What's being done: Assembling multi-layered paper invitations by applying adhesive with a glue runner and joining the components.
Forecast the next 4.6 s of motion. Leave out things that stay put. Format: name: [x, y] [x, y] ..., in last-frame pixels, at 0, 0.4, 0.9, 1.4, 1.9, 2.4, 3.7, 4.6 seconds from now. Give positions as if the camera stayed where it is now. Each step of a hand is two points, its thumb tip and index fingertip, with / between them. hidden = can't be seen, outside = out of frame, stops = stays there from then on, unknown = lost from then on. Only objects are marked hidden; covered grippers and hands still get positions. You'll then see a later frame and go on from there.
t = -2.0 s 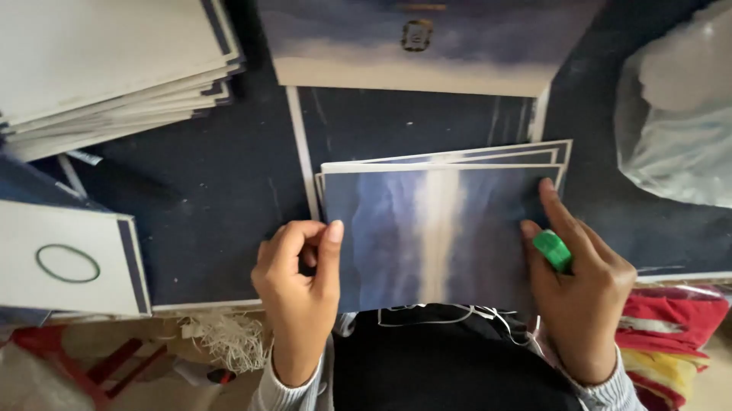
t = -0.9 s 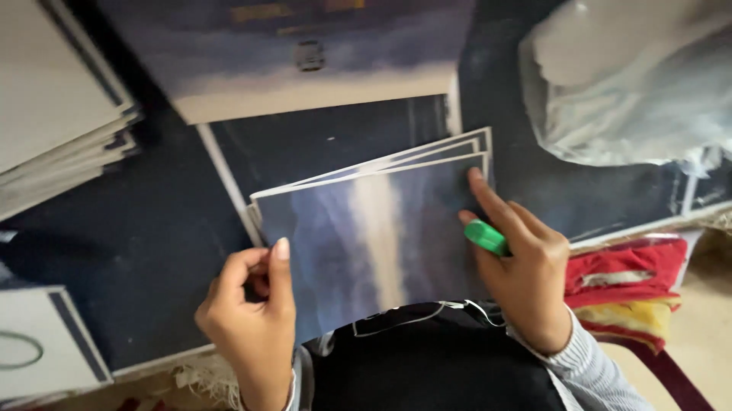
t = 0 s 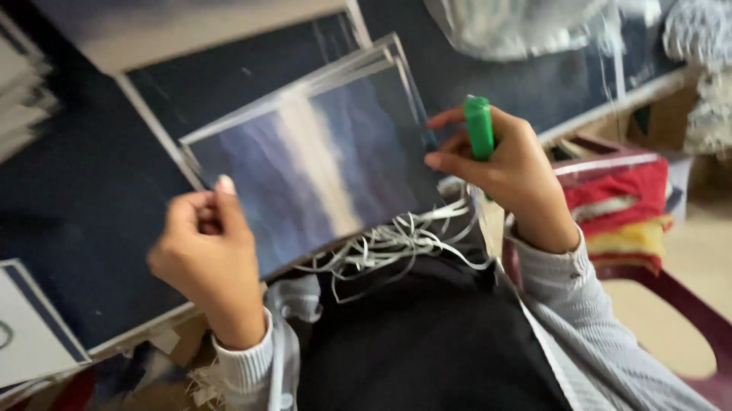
green utility knife: [479, 128] [455, 174] [470, 159] [315, 236] [323, 258] [374, 200] [368, 189] [366, 197]
blue gatefold invitation insert: [313, 171] [313, 167] [318, 173] [317, 167] [317, 167] [317, 167] [324, 164] [328, 164]
left hand: [223, 177]/[219, 205] [221, 179]/[217, 211] [237, 188]/[220, 218] [151, 277]/[188, 276] [177, 266]/[161, 244] [255, 249]/[208, 234] [218, 151]/[196, 173] [213, 143]/[196, 152]
right hand: [426, 161]/[432, 129] [420, 189]/[431, 154] [461, 151]/[415, 140] [281, 253]/[230, 269] [281, 299]/[264, 298] [370, 204]/[353, 177] [326, 189]/[299, 171] [324, 195]/[295, 175]

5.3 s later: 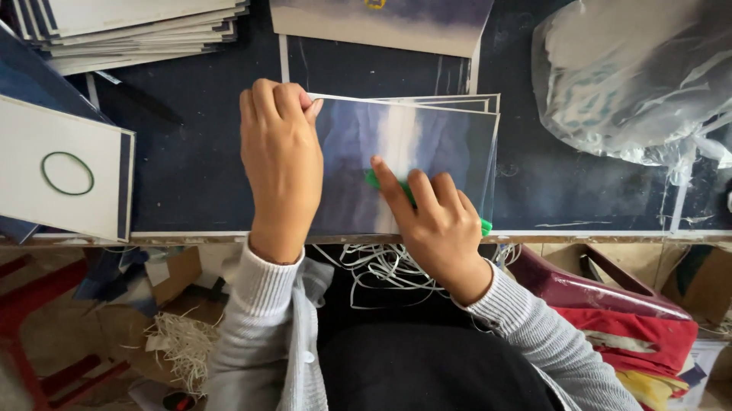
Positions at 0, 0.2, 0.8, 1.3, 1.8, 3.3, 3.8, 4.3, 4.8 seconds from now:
green utility knife: [426, 202] [426, 202] [414, 201] [411, 200] [407, 200] [406, 201] [424, 152] [427, 150] [429, 149]
blue gatefold invitation insert: [398, 169] [397, 169] [392, 177] [392, 168] [394, 169] [390, 179] [395, 179] [483, 145] [383, 185]
blue invitation cover board with brown back: hidden hidden [376, 162] hidden hidden [379, 177] [367, 174] [384, 177] [373, 167]
left hand: [317, 102]/[303, 113] [315, 105]/[300, 118] [312, 145]/[296, 153] [286, 141]/[248, 98] [307, 189]/[281, 165] [313, 171]/[299, 164] [344, 184]/[317, 172] [501, 192]/[487, 176] [292, 164]/[281, 193]
right hand: [389, 183]/[378, 162] [388, 184]/[377, 161] [379, 179]/[369, 157] [373, 179]/[368, 160] [367, 182]/[367, 162] [369, 190]/[361, 164] [429, 164]/[426, 127] [449, 153]/[436, 122] [437, 159]/[429, 129]

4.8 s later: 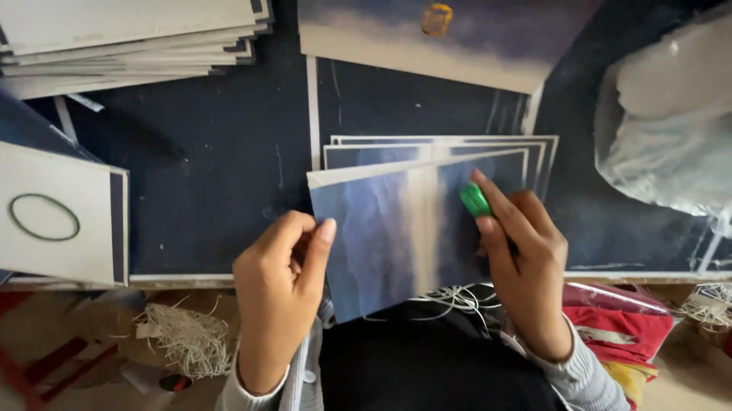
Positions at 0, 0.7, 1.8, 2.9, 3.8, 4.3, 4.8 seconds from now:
green utility knife: [478, 202] [478, 207] [464, 209] [389, 260] [491, 281] [510, 233] [348, 239]
blue gatefold invitation insert: [421, 234] [419, 221] [420, 225] [423, 224] [419, 233] [403, 225] [427, 201]
left hand: [329, 226]/[315, 256] [318, 205]/[311, 233] [326, 197]/[296, 241] [364, 279]/[309, 254] [378, 293]/[332, 227] [336, 268]/[303, 258] [345, 273]/[306, 240]
right hand: [486, 214]/[479, 179] [484, 218]/[481, 184] [467, 220]/[471, 187] [359, 264]/[328, 246] [482, 299]/[498, 272] [497, 241]/[555, 235] [357, 254]/[348, 223]

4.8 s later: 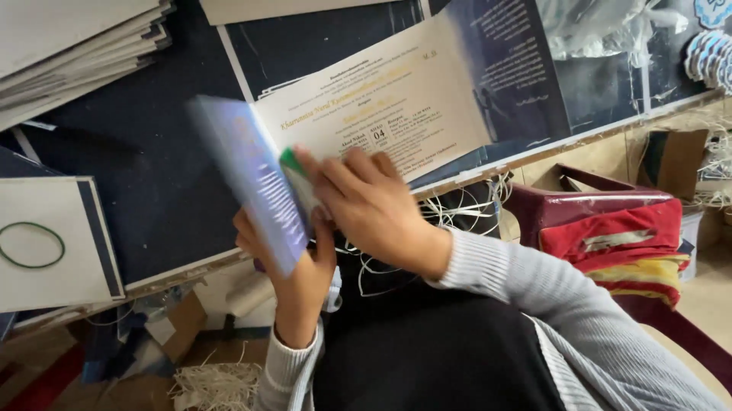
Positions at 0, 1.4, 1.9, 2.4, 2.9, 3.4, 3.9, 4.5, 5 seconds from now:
green utility knife: [309, 174] [396, 157] [398, 153] [421, 154] [412, 127] [412, 127] [342, 287] [446, 318] [619, 166]
blue invitation cover board with brown back: [286, 8] [286, 8] outside outside [392, 131] [389, 132] [415, 219] stops
blue gatefold invitation insert: outside outside outside outside outside outside [258, 45] [423, 158] [44, 203]
right hand: [325, 190]/[300, 153] [397, 151]/[362, 121] [397, 146]/[363, 114] [432, 165]/[402, 125] [422, 136]/[408, 104] [415, 126]/[403, 100] [325, 223]/[317, 208] [386, 315]/[405, 295] [530, 201]/[551, 203]

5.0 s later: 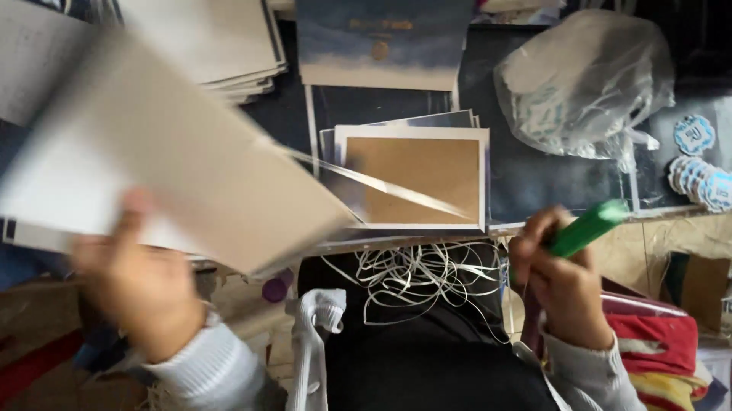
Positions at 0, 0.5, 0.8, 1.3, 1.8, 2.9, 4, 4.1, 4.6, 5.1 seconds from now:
green utility knife: [586, 231] [464, 310] [437, 328] [404, 295] [404, 289] [544, 259] [608, 181] [560, 206] [490, 183] [483, 174]
blue invitation cover board with brown back: [412, 178] [412, 178] [412, 178] [412, 178] [412, 178] [412, 178] [412, 178] [412, 178] [415, 92] [413, 108]
blue gatefold invitation insert: [172, 166] [252, 157] [312, 150] [384, 159] [385, 162] [364, 211] [432, 181] [426, 170] [410, 145] [409, 144]
right hand: [516, 250]/[532, 253] [469, 333]/[455, 300] [415, 310]/[414, 283] [405, 249]/[407, 247] [410, 243]/[412, 247] [494, 309]/[485, 247] [544, 169]/[562, 160] [518, 180]/[534, 169] [474, 165]/[485, 138] [471, 160]/[480, 134]

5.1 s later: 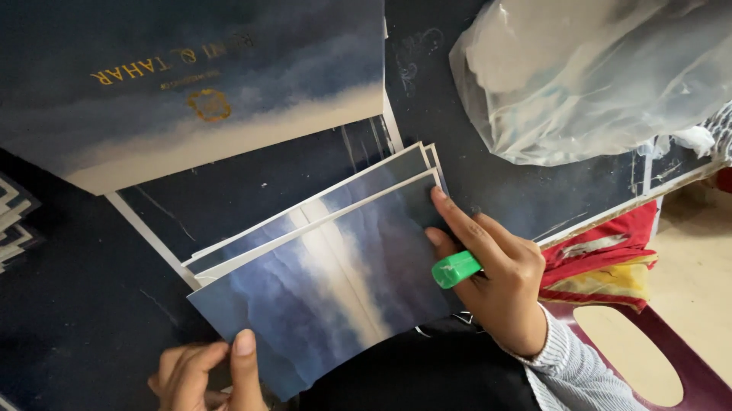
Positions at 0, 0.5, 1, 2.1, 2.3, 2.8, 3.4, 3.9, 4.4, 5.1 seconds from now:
green utility knife: [457, 268] [459, 268] [464, 258] [454, 253] [454, 250] [468, 219] [510, 240] [472, 267] [410, 181] [360, 355]
blue invitation cover board with brown back: [326, 263] [329, 268] [326, 283] [337, 284] [342, 285] [360, 311] hidden hidden hidden hidden
blue gatefold invitation insert: [339, 283] [338, 278] [333, 289] [341, 288] [346, 287] [354, 295] [363, 301] [358, 291] [349, 299] [339, 306]
left hand: [243, 328]/[232, 351] [245, 323]/[237, 344] [251, 316]/[242, 333] [257, 303]/[247, 333] [260, 303]/[247, 330] [271, 308]/[243, 330] [284, 304]/[232, 325] [291, 303]/[235, 329] [287, 317]/[252, 343] [196, 407]/[185, 395]
right hand: [434, 229]/[440, 194] [435, 227]/[440, 192] [437, 222]/[440, 192] [437, 220]/[438, 189] [440, 219]/[437, 187] [452, 231]/[448, 187] [460, 282]/[468, 280] [483, 277]/[482, 241] [417, 176]/[382, 181] [312, 375]/[276, 401]

